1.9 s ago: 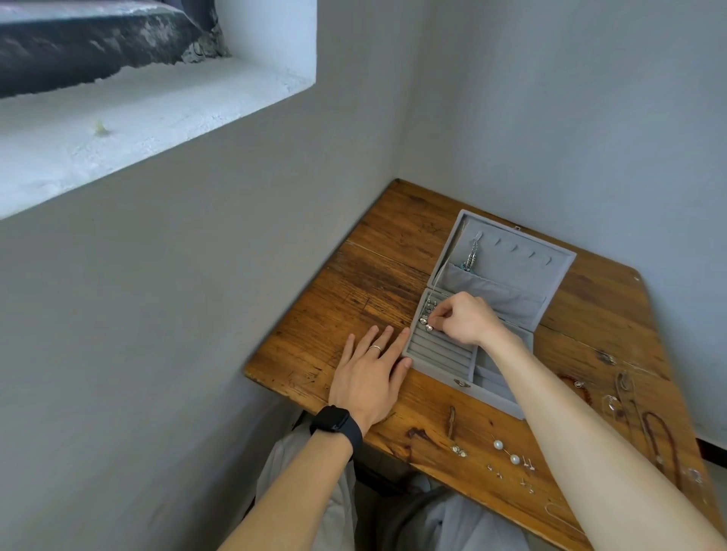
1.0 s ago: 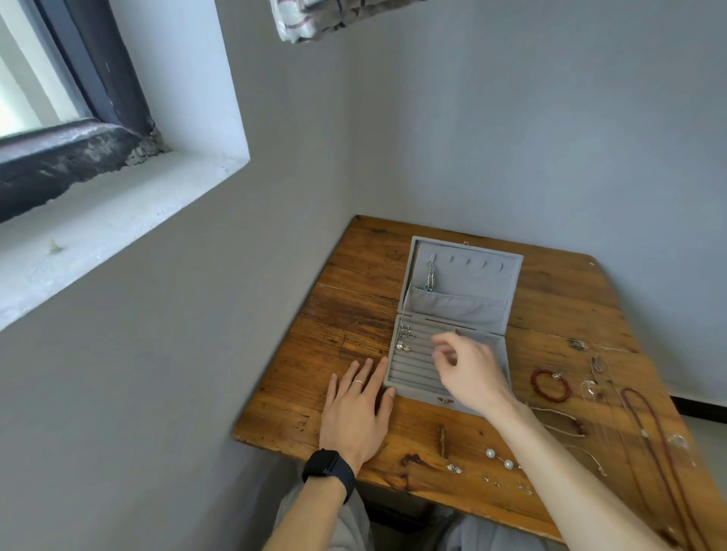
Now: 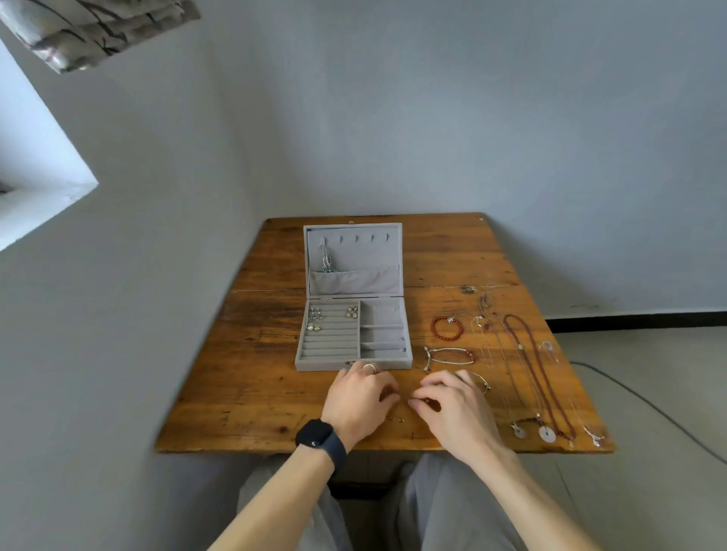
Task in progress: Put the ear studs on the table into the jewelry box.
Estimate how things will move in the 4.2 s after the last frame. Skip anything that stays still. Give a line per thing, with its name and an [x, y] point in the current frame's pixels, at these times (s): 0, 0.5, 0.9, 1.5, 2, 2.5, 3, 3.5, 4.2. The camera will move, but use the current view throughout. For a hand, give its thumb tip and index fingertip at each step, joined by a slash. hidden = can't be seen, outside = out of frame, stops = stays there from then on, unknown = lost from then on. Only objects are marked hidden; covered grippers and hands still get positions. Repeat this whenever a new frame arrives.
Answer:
white pearl ear stud: [398, 396] [341, 332] [342, 321] [326, 323] stops
white pearl ear stud: [410, 400] [397, 357] [364, 317] [333, 323] stops
silver ear stud: [361, 418] [361, 418] [361, 418] [361, 418] [361, 418] [361, 418] [361, 418] [361, 418] [324, 390]
silver ear stud: [367, 418] [367, 418] [367, 418] [367, 418] [367, 418] [367, 418] [367, 418] [367, 418] [374, 384]
left hand: [400, 388]/[398, 380] [338, 332]/[341, 327] [339, 317]/[344, 313] [323, 316]/[330, 313] [328, 318]/[327, 316] [329, 318]/[329, 315] [315, 319]/[322, 308] [338, 409]/[343, 391] [321, 391]/[323, 386]
right hand: [410, 397]/[412, 391] [399, 361]/[397, 357] [366, 315]/[363, 312] [332, 319]/[330, 314] [332, 320]/[333, 316] [333, 321]/[338, 316] [348, 324]/[346, 317] [373, 429]/[373, 415] [378, 389]/[374, 386]

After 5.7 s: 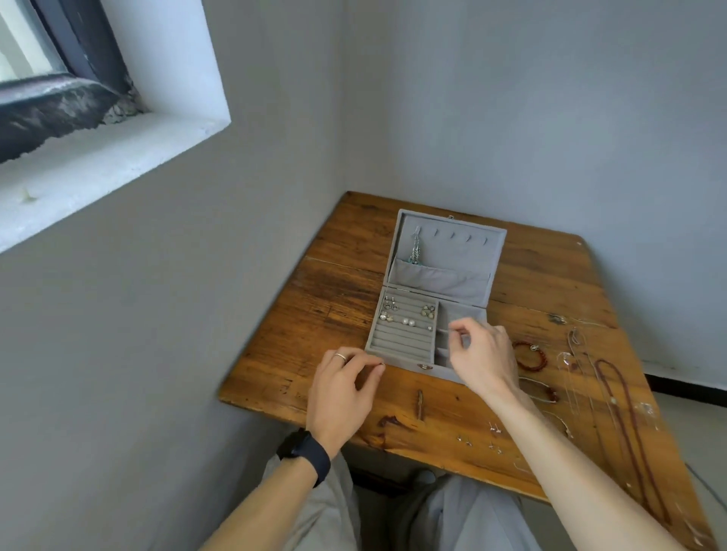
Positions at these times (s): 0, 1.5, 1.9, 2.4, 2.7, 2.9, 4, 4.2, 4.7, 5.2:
silver ear stud: [383, 365] [426, 325] stops
tiny metal ear stud: [459, 440] [459, 440] [459, 440] [459, 440] [459, 440] [459, 440] [333, 361] stops
tiny metal ear stud: [468, 443] [468, 443] [468, 443] [468, 443] [468, 443] [468, 443] [408, 346] [386, 337] [375, 336] [376, 336]
left hand: [379, 367]/[379, 360] [428, 324]/[426, 319] [426, 321]/[426, 318] [428, 337]/[436, 327] [451, 414]/[455, 398] [459, 439]/[461, 419] [328, 364]/[329, 364] stops
right hand: [456, 333]/[452, 326] [458, 356]/[454, 351] [459, 353]/[454, 351] [483, 374]/[477, 358] [487, 439]/[488, 424] [474, 460]/[477, 445] [411, 348]/[409, 345] [388, 337]/[386, 334] [374, 331]/[378, 329] [370, 330]/[377, 327]

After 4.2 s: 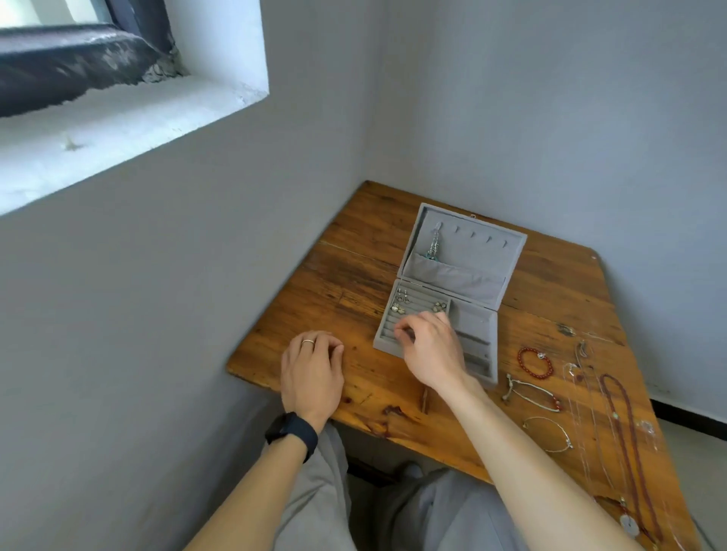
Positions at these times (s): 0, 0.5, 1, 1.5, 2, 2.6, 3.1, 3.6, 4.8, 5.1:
tiny metal ear stud: [342, 347] [343, 348] [342, 347] [390, 322] [394, 325] hidden hidden [386, 327] stops
small silver ear stud: [495, 446] [495, 446] [495, 446] [495, 446] [495, 446] [495, 446] [495, 446] [495, 446] [385, 372] [384, 372]
small silver ear stud: [502, 451] [502, 451] [502, 451] [502, 451] [502, 451] [502, 451] [502, 451] [502, 451] [433, 341] [415, 333]
left hand: [336, 350]/[337, 350] [337, 350]/[337, 349] [338, 351]/[338, 350] [392, 318]/[391, 318] [397, 320]/[395, 319] [379, 329]/[401, 319] [389, 341]/[413, 324] [483, 439]/[486, 418] [380, 374]/[381, 369] [380, 375]/[381, 370]
right hand: [399, 328]/[397, 325] [385, 321]/[389, 319] [381, 319]/[389, 317] [445, 365]/[444, 360] [444, 369]/[444, 358] [445, 372]/[446, 359] [501, 378]/[495, 361] [507, 467]/[510, 453] [437, 342]/[432, 341] [419, 331]/[414, 331]

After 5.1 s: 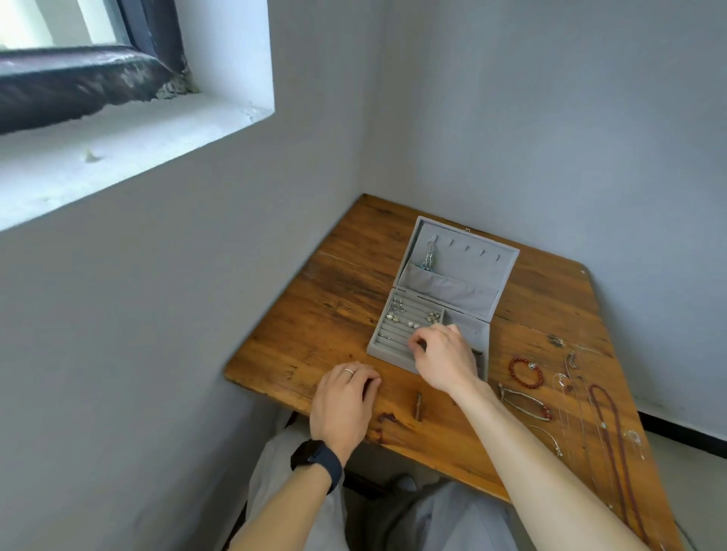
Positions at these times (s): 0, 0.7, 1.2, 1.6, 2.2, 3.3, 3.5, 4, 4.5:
small silver ear stud: [379, 379] [378, 379] [404, 338] [407, 344] hidden [404, 344] stops
silver ear stud with long post: [490, 438] [490, 438] [490, 438] [490, 438] [490, 438] [490, 438] [491, 436] [391, 379] [384, 377]
silver ear stud with long post: [495, 440] [495, 440] [495, 440] [495, 440] [495, 440] [495, 440] [496, 438] [463, 399] [429, 349]
left hand: [376, 382]/[376, 378] [377, 384]/[379, 379] [406, 336]/[405, 337] [408, 340]/[407, 336] [396, 359]/[404, 346] [490, 440]/[485, 417] [489, 429]/[486, 421] [384, 380]/[387, 375] [379, 378]/[380, 376]
right hand: [414, 340]/[409, 340] [412, 342]/[407, 331] [441, 379]/[439, 367] [441, 381]/[440, 367] [440, 389]/[441, 364] [500, 454]/[502, 438] [497, 448]/[498, 435] [467, 403]/[463, 401] [432, 347]/[427, 352]

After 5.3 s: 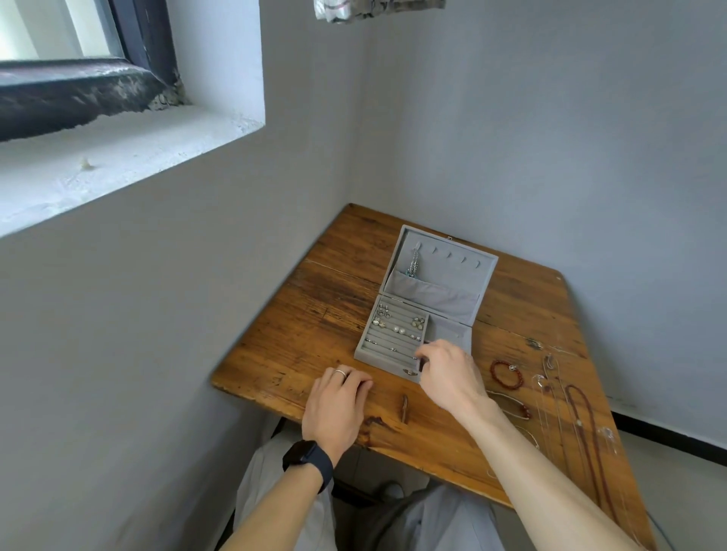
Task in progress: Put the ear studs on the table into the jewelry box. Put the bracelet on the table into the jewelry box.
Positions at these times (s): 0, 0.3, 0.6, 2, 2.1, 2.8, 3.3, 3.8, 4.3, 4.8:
silver ear stud with long post: [370, 382] [371, 381] [395, 345] [413, 356] stops
silver bracelet with red beads: [509, 406] [509, 406] [509, 406] [509, 406] [509, 406] [509, 406] [511, 403] [474, 322] [446, 337] [442, 338]
left hand: [366, 381]/[368, 378] [366, 382]/[369, 379] [391, 345]/[392, 343] [396, 365]/[410, 356] [395, 364]/[410, 354] [495, 380]/[501, 369] [487, 393]/[482, 396] [480, 307]/[477, 307] [444, 313]/[438, 320] [431, 343]/[437, 334]
right hand: [432, 361]/[416, 348] [432, 367]/[416, 346] [432, 391]/[428, 373] [429, 403]/[431, 371] [434, 399]/[435, 370] [533, 391]/[524, 374] [519, 376]/[514, 374] [528, 379]/[518, 371] [530, 383]/[517, 375] [523, 370]/[513, 369]

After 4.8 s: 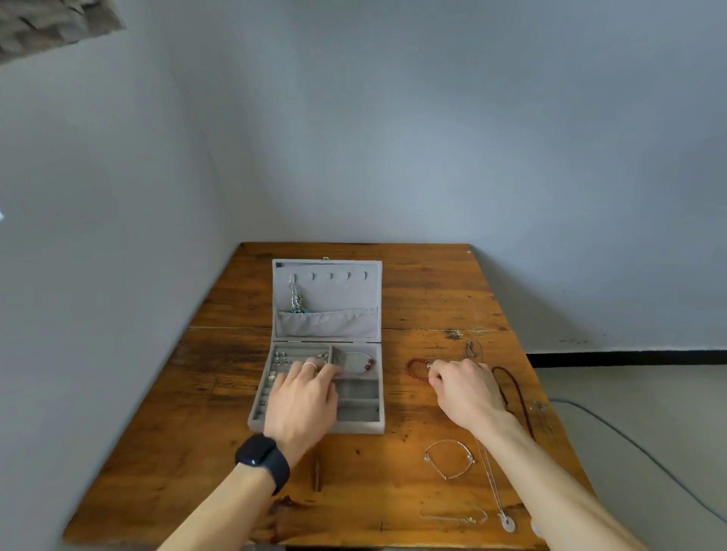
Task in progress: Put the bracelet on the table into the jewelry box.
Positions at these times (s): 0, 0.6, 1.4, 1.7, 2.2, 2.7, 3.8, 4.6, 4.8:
red bead bracelet: [423, 369] [344, 350] [351, 364] stops
thin silver bracelet: [449, 459] [449, 459] [449, 459] [449, 459] [449, 459] [449, 459] [383, 372] [361, 389] [364, 393]
left hand: [330, 384]/[337, 369] [324, 425]/[324, 392] [322, 427]/[321, 392] [321, 427]/[322, 393] [321, 428]/[322, 393] [374, 467]/[370, 417] [313, 443]/[299, 398] [311, 442]/[298, 400] [311, 438]/[306, 402]
right hand: [438, 373]/[430, 375] [355, 338]/[350, 344] [365, 361]/[368, 352] [365, 366]/[368, 355] [386, 368]/[382, 354] [450, 458]/[446, 444] [378, 361]/[370, 357] [368, 378]/[360, 375] [372, 382]/[362, 384]

